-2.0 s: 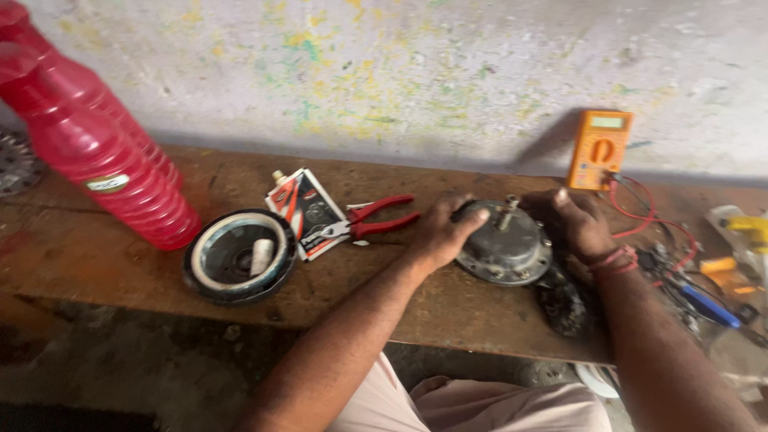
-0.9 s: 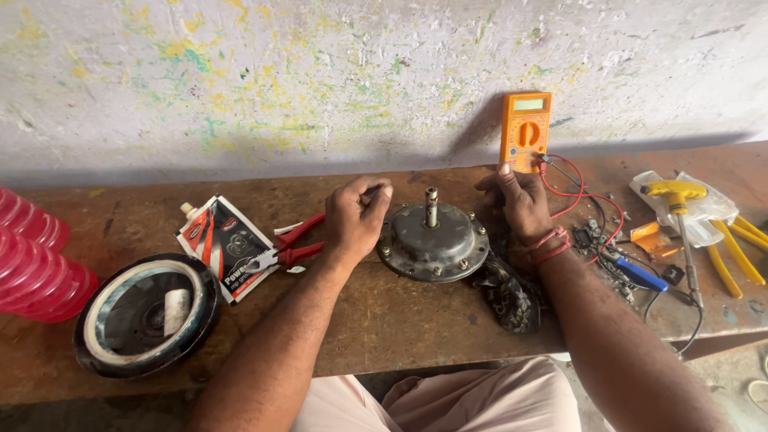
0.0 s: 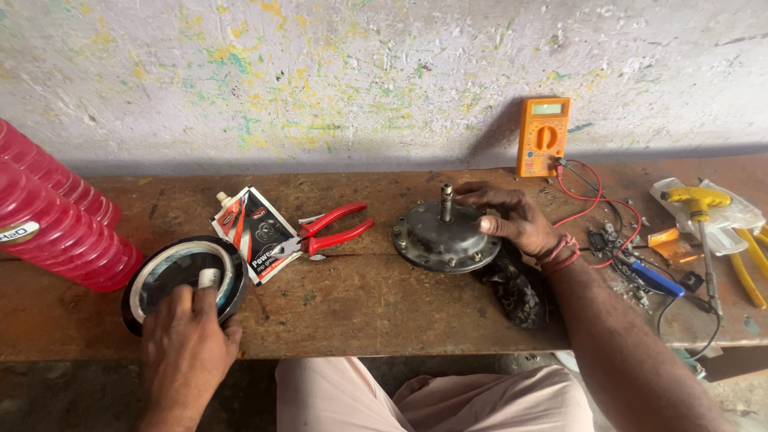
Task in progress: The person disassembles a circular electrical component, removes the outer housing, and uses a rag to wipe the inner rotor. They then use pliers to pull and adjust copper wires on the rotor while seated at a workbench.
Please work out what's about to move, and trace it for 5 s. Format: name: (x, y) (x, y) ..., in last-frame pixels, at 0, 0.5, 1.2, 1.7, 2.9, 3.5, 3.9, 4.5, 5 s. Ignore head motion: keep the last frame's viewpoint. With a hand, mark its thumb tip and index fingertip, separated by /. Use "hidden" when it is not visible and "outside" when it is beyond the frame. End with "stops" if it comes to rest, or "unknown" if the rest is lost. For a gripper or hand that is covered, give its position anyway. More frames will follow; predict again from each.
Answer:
black round motor housing with pale inner ring: (184, 283) (284, 240) (370, 190) stops
dark grey domed motor cover: (445, 236) (447, 240) (447, 238) (451, 238) (455, 242) (455, 244) (456, 244) (458, 249) (447, 225)
copper-wound motor core with shaft: (446, 206) (447, 209) (445, 207) (447, 196) (446, 217) (446, 218) (446, 218) (446, 224) (467, 238)
left hand: (238, 323)/(205, 297) (315, 297)/(299, 259) (364, 234)/(375, 196) (453, 210)/(449, 178) (453, 200)/(447, 197) (453, 202)/(447, 194) (453, 201)/(449, 187) (453, 204)/(450, 208) (423, 192)/(437, 207)
right hand: (482, 228)/(459, 206) (477, 233)/(457, 209) (476, 219)/(459, 201) (479, 211)/(462, 198) (487, 200)/(468, 196) (485, 203)/(468, 200) (487, 201)/(470, 204) (505, 193)/(475, 194) (515, 188)/(490, 201)

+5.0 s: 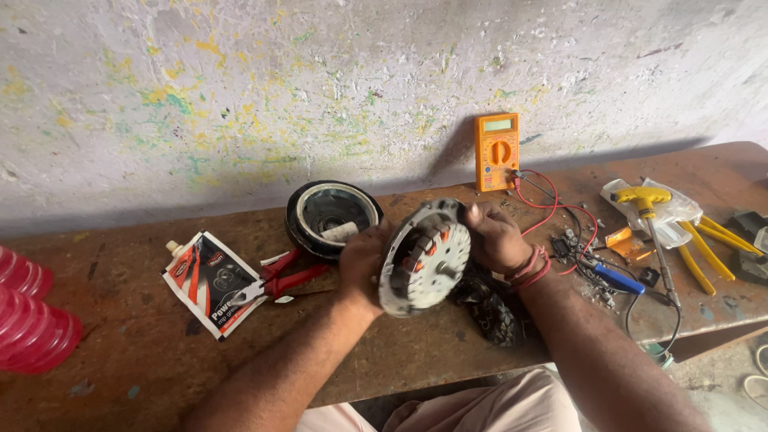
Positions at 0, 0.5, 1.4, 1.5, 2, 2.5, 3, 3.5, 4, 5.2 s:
dark grey domed motor cover: (414, 252) (448, 241) (449, 243) (446, 244) (442, 238) (450, 275) (460, 287) (461, 290) (461, 288) (455, 282)
copper-wound motor core with shaft: (434, 263) (459, 229) (451, 232) (447, 232) (450, 250) (453, 291) (453, 250) (456, 251) (457, 253) (455, 302)
red-handled cutting pliers: (275, 281) (275, 281) (275, 281) (275, 281) (275, 281) (275, 281) (275, 281) (266, 287) (256, 294) (510, 141)
left hand: (385, 223)/(402, 236) (412, 235)/(419, 217) (400, 220)/(418, 211) (399, 219)/(416, 211) (406, 239)/(419, 215) (443, 294)/(455, 255) (452, 311)/(460, 268) (452, 317)/(461, 270) (451, 316)/(451, 270) (444, 305)/(443, 261)
right hand: (475, 208)/(453, 223) (478, 190)/(465, 203) (481, 195)/(456, 199) (474, 204)/(453, 202) (491, 211)/(471, 207) (500, 300)/(486, 280) (294, 329)/(281, 300) (265, 281)/(265, 264) (267, 305)/(251, 274) (504, 187)/(499, 136)

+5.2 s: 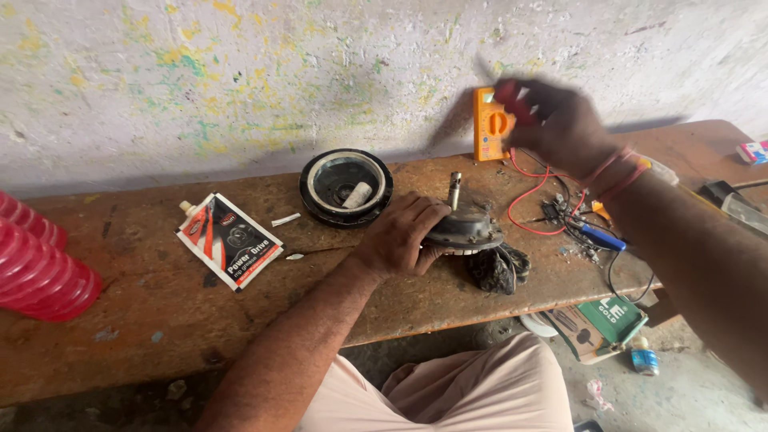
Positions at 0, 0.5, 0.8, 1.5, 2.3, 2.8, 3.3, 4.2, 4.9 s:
dark grey domed motor cover: (457, 228) (452, 231) (452, 223) (441, 188) (437, 187) (444, 195) (448, 201) (445, 216) (447, 211)
copper-wound motor core with shaft: (457, 246) (454, 249) (454, 242) (450, 207) (441, 207) (450, 214) (455, 220) (453, 231) (463, 230)
red-handled cutting pliers: (509, 96) (492, 165) (504, 94) (521, 218) (552, 228) stops
left hand: (447, 250)/(447, 209) (449, 244)/(446, 207) (444, 245)/(441, 204) (430, 201)/(416, 172) (426, 193)/(418, 171) (435, 212)/(429, 183) (426, 247)/(445, 190) (435, 225)/(444, 182) (441, 232)/(433, 171)
right hand: (503, 139)/(499, 91) (517, 193)/(482, 162) (499, 136)/(488, 96) (518, 236)/(518, 208) (437, 217)/(429, 233) (447, 224)/(433, 232) (461, 224)/(445, 241) (463, 230)/(456, 251) (467, 229)/(447, 243)

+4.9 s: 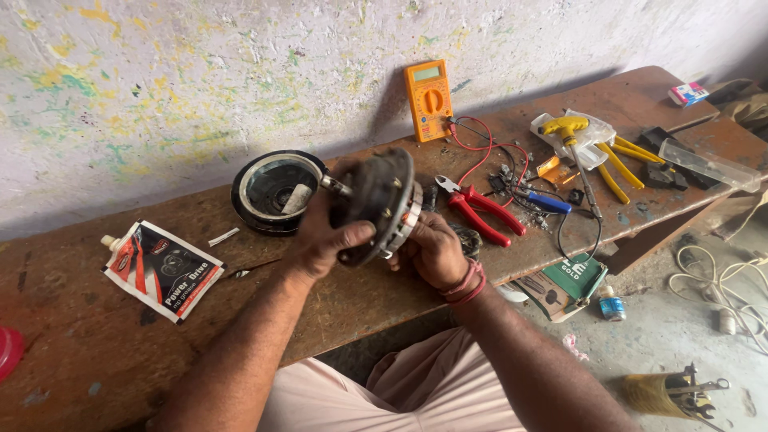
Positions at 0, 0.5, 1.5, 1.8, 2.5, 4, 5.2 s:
dark grey domed motor cover: (374, 204) (287, 172) (237, 141) (280, 153) (272, 169) (274, 180) (274, 180)
copper-wound motor core with shaft: (402, 218) (414, 210) (417, 197) (420, 196) (381, 220) (378, 214) (369, 217)
left hand: (364, 230)/(360, 163) (272, 218)/(288, 133) (267, 170)/(228, 116) (287, 182)/(258, 137) (294, 201)/(301, 173) (370, 223)/(370, 202) (377, 221)/(362, 207)
right hand: (405, 218)/(388, 234) (432, 207)/(413, 225) (433, 199)/(423, 217) (433, 199)/(423, 218) (392, 223)/(385, 245) (374, 244)/(376, 248) (373, 243)/(374, 247)

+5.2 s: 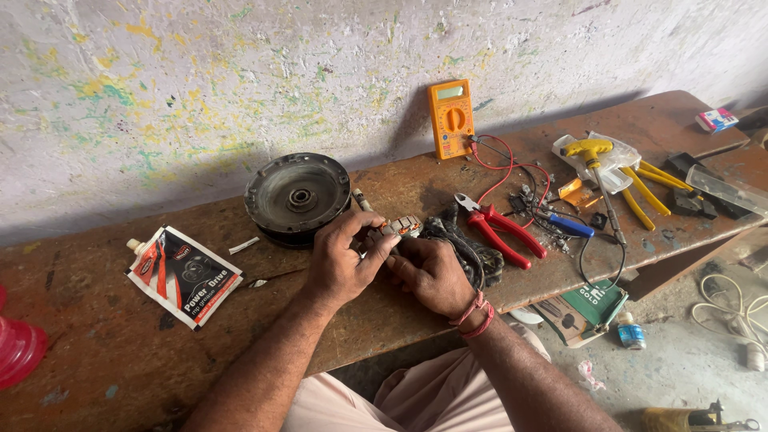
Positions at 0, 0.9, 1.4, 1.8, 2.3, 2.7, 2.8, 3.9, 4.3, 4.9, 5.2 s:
copper-wound motor core with shaft: (386, 233) (387, 237) (394, 241) (389, 236) (385, 242) (385, 246) (385, 246) (397, 240) (394, 238) (402, 242) (404, 240)
left hand: (395, 237)/(381, 223) (397, 240)/(384, 225) (392, 241)/(387, 221) (391, 240)/(379, 222) (384, 247)/(369, 235) (381, 251)/(369, 241) (382, 254)/(371, 249) (393, 269)/(376, 217) (393, 248)/(394, 210) (399, 257)/(399, 217) (399, 259)/(401, 222)
right hand: (390, 259)/(390, 263) (391, 262)/(390, 267) (419, 245)/(433, 231) (398, 245)/(399, 220) (393, 256)/(397, 225) (390, 258)/(394, 228) (391, 260)/(392, 230) (409, 241)/(404, 223) (423, 247)/(427, 226) (423, 248)/(428, 249) (436, 251)/(431, 253)

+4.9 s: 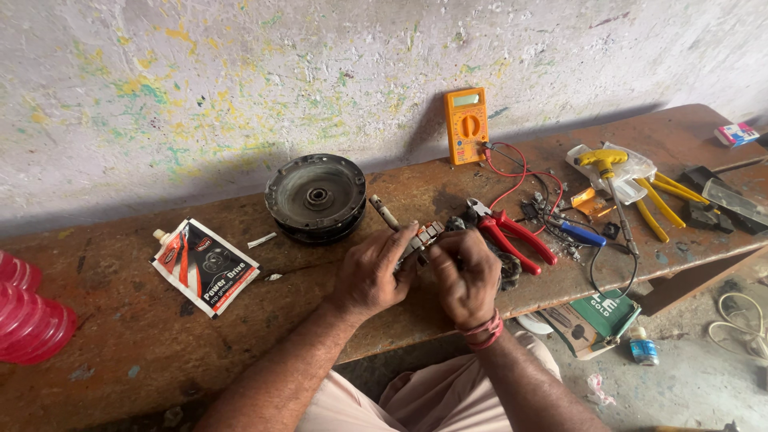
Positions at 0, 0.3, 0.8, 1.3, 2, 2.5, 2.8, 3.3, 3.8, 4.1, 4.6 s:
left hand: (411, 258)/(412, 218) (411, 259)/(414, 222) (415, 253)/(413, 220) (412, 252)/(412, 221) (415, 254)/(414, 222) (413, 256)/(412, 221) (408, 258)/(415, 224) (412, 257)/(414, 225) (415, 262)/(422, 231) stops
right hand: (435, 249)/(439, 250) (447, 253)/(442, 255) (435, 256)/(442, 250) (440, 258)/(434, 255) (432, 258)/(435, 252) (448, 243)/(432, 257) (436, 252)/(433, 256) (439, 251)/(446, 253) (441, 252)/(459, 251) (440, 243)/(452, 242) (433, 267)/(438, 262)

